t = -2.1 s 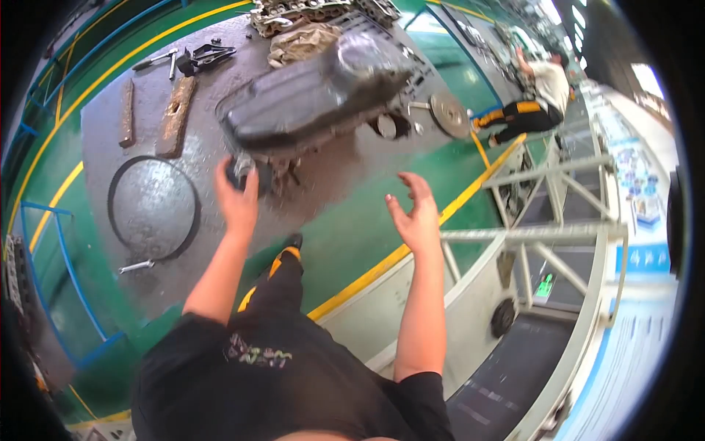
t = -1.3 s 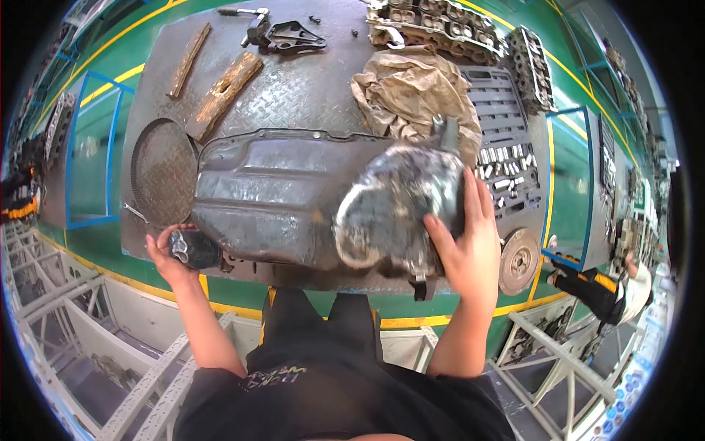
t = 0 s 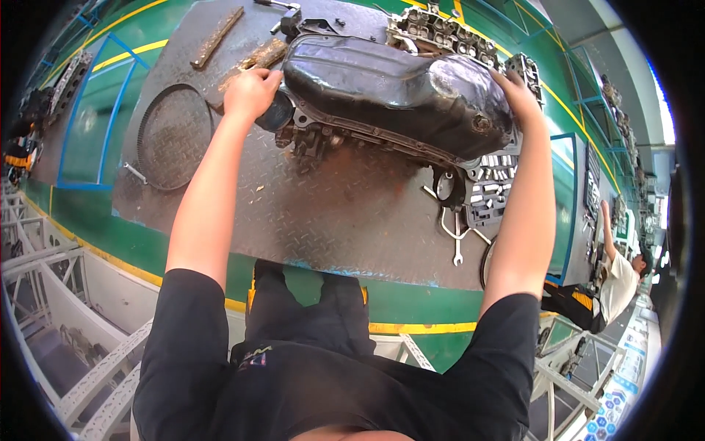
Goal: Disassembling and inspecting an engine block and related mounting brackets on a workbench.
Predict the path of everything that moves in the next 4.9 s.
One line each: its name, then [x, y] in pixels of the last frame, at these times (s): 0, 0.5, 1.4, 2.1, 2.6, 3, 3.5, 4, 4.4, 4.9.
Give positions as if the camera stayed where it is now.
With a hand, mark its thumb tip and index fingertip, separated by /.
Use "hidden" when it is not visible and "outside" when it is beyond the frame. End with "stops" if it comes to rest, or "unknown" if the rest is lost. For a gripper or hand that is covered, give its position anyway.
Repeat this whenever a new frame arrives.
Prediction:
engine block with oil pan: [391, 105] [368, 122] [353, 193] [367, 186] [364, 181] [370, 177] [372, 184] [369, 215] [364, 217] [371, 213]
left hand: [282, 74]/[271, 79] [264, 113]/[261, 117] [247, 161]/[242, 171] [230, 171]/[228, 174] [290, 88]/[275, 102] [310, 84]/[293, 85] [328, 90]/[310, 88] [313, 135]/[292, 128] [295, 179]/[281, 172] [272, 219]/[261, 196]
right hand: [495, 75]/[501, 80] [469, 82]/[480, 88] [452, 211]/[467, 202] [499, 126]/[478, 128] [485, 121]/[468, 122] [485, 131]/[481, 136] [466, 171]/[469, 173] [462, 215]/[494, 214] [449, 256]/[494, 246] [481, 260]/[481, 254]

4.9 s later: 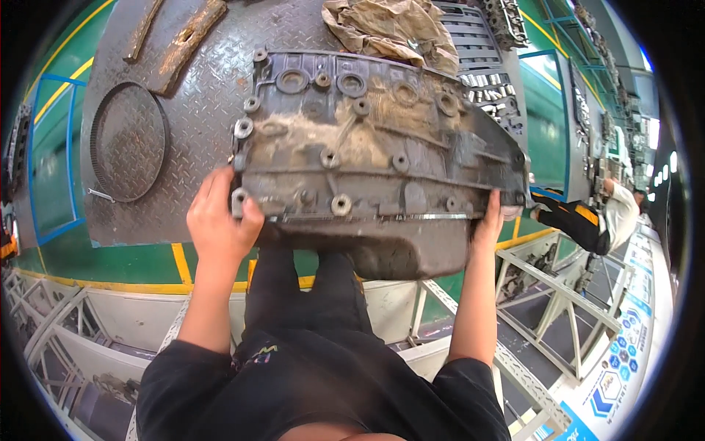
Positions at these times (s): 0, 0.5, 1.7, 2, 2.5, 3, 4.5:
engine block with oil pan: [369, 160] [370, 155] [357, 149] [347, 159] [341, 166] [345, 153] [355, 81]
left hand: [250, 197]/[230, 173] [243, 204]/[218, 178] [256, 216]/[230, 195] [237, 246]/[216, 218] [251, 242]/[244, 237] [208, 197]/[216, 187] [195, 70]/[197, 72]
right hand: [498, 191]/[493, 183] [490, 207]/[479, 198] [496, 151]/[500, 140] [513, 172]/[508, 156] [526, 184]/[526, 170] [511, 206]/[513, 193] [488, 88]/[485, 95]

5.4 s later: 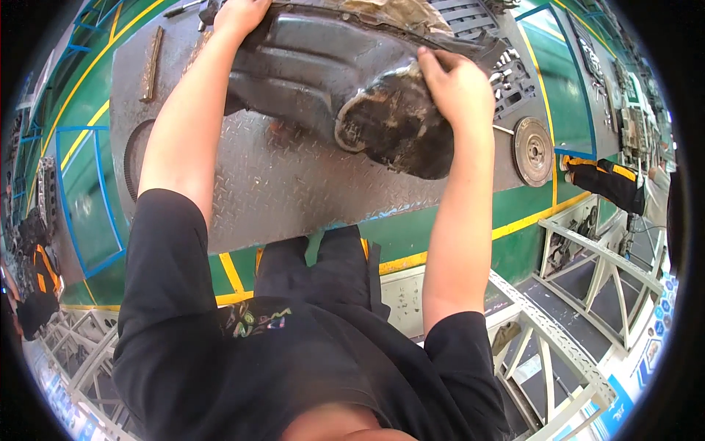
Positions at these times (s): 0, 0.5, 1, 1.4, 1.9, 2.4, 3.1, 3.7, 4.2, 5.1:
engine block with oil pan: [352, 83] [357, 109] [352, 90] [348, 98] [318, 142] [319, 128] [317, 159] [330, 96] [324, 73] [316, 74]
left hand: outside/[259, 2] outside outside/[269, 3] outside/[251, 5] [238, 81]/[219, 81] [228, 118]/[213, 114] [198, 186]/[202, 182] [222, 193]/[222, 189] [243, 180]/[241, 176] [209, 37]/[192, 24]
right hand: [419, 57]/[446, 56] [464, 66]/[465, 58] [442, 75]/[456, 76] [447, 89]/[460, 87] [412, 193]/[448, 188] [494, 177]/[501, 172] [432, 272]/[443, 254] [472, 141]/[477, 128] [474, 84]/[472, 71] [339, 105]/[361, 78]

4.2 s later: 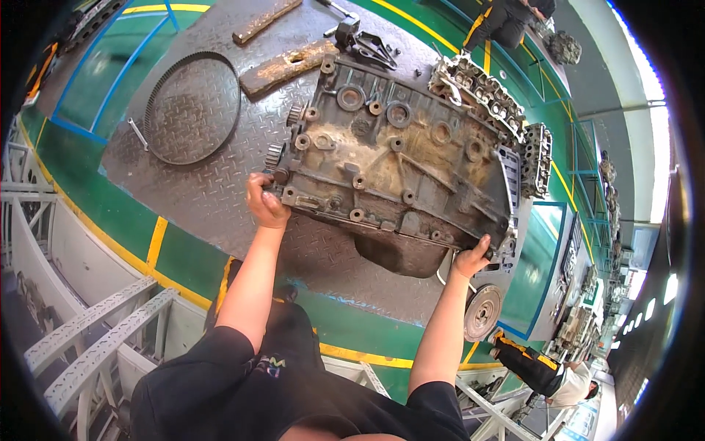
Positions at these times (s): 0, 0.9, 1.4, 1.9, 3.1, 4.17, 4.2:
black triangular engine mount bracket: [367, 46] [367, 46] [371, 56] [364, 51] [270, 163] [278, 187] [278, 188]
left hand: [271, 191]/[267, 184] [332, 48]/[333, 25] [361, 39]/[345, 27] [348, 31]/[341, 19] [205, 167]/[193, 139] [230, 194]/[205, 150] [230, 194]/[206, 149]
right hand: [478, 244]/[485, 235] [394, 201]/[423, 194] [390, 205]/[420, 195] [387, 206]/[416, 191] [327, 198]/[359, 150] [345, 217]/[354, 170] [345, 217]/[355, 171]

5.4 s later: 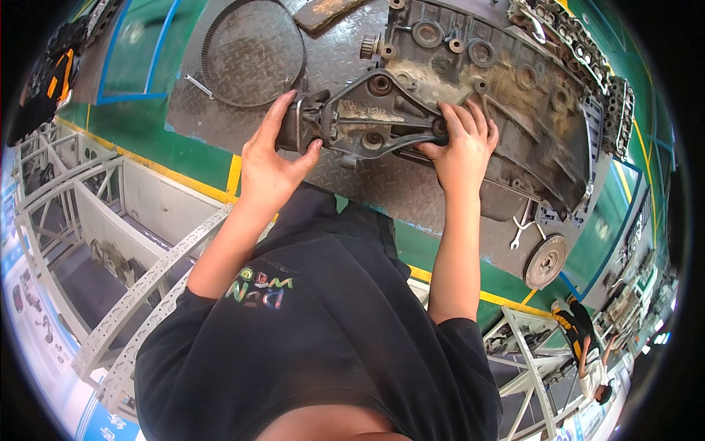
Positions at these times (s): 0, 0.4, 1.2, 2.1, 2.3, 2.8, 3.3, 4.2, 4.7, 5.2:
black triangular engine mount bracket: [361, 119] [364, 119] [175, 182] [172, 46] [216, 30] [223, 31] stops
small dark bolts: outside outside outside outside outside outside outside outside outside [253, 68]
left hand: [320, 146]/[294, 95] [315, 140]/[294, 94] [161, 205]/[158, 195] [161, 45]/[171, 31] [209, 28]/[219, 7] outside outside outside outside outside
right hand: [426, 145]/[443, 106] [425, 145]/[443, 109] [190, 154]/[196, 145] [191, 103]/[207, 99] [185, 245]/[195, 252] [174, 130]/[177, 135] outside [501, 23]/[503, 35] [359, 1]/outside [213, 83]/[219, 98]

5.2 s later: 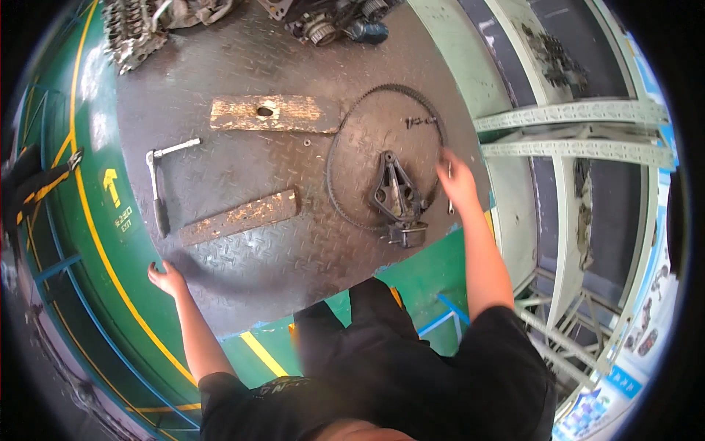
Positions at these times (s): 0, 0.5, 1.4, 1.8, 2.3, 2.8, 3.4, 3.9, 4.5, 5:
black triangular engine mount bracket: [399, 201] [399, 201] [399, 201] [377, 197] [371, 212] [444, 99] [382, 2] outside outside outside
ratchet wrench with extension: [154, 184] [154, 177] [552, 256] [549, 182] [491, 84] outside outside stops
left hand: [161, 261]/[150, 263] [169, 202]/[159, 196] [495, 217]/[493, 200] [396, 217]/[360, 251] [383, 244]/[361, 267] [508, 121]/[492, 133] [436, 10]/[436, 33] outside/[441, 1] outside outside
right hand: [440, 170]/[446, 153] [470, 348]/[469, 353] [558, 233]/[555, 238] [540, 178]/[542, 179] [496, 90]/[493, 88] outside outside outside outside outside

